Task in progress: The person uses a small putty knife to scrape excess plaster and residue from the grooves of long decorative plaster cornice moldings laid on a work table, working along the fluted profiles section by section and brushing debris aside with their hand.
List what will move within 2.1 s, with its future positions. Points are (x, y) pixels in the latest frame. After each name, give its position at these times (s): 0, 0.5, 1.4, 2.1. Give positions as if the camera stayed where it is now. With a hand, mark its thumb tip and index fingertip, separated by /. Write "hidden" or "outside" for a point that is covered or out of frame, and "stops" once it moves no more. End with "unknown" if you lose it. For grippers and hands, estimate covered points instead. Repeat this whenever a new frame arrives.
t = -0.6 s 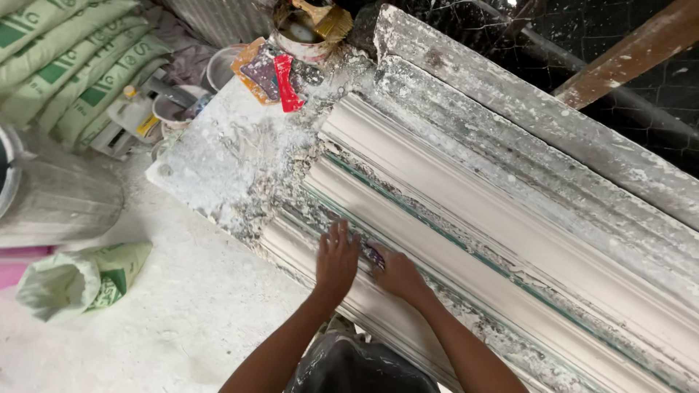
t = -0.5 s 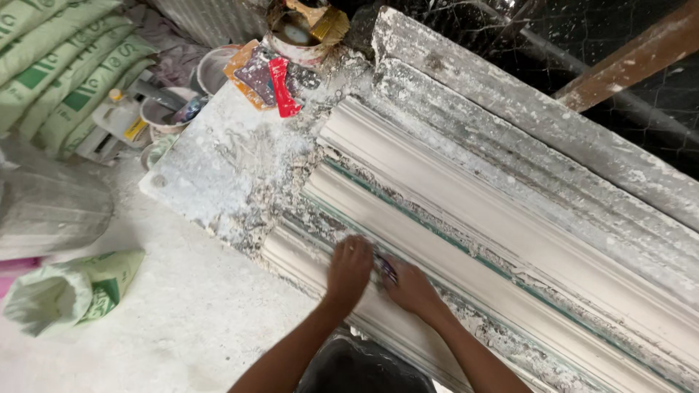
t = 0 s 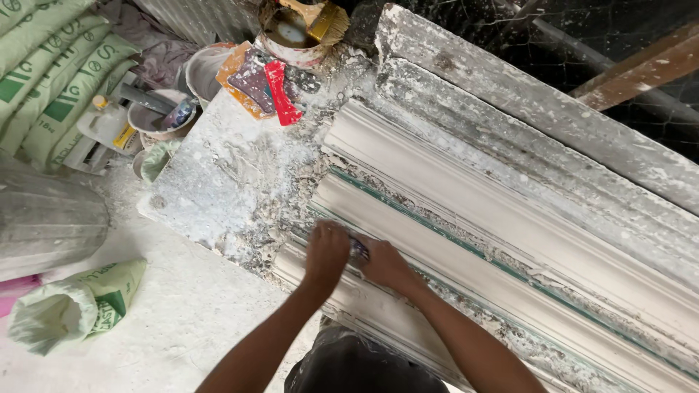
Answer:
small putty knife: (358, 248) (337, 239) (358, 251) (341, 218)
left hand: (333, 247)/(334, 230) (314, 239)/(315, 220) (363, 272)/(342, 245) (314, 217)/(335, 210)
right hand: (360, 262)/(354, 233) (344, 255)/(337, 229) (358, 281)/(369, 254) (482, 327)/(504, 321)

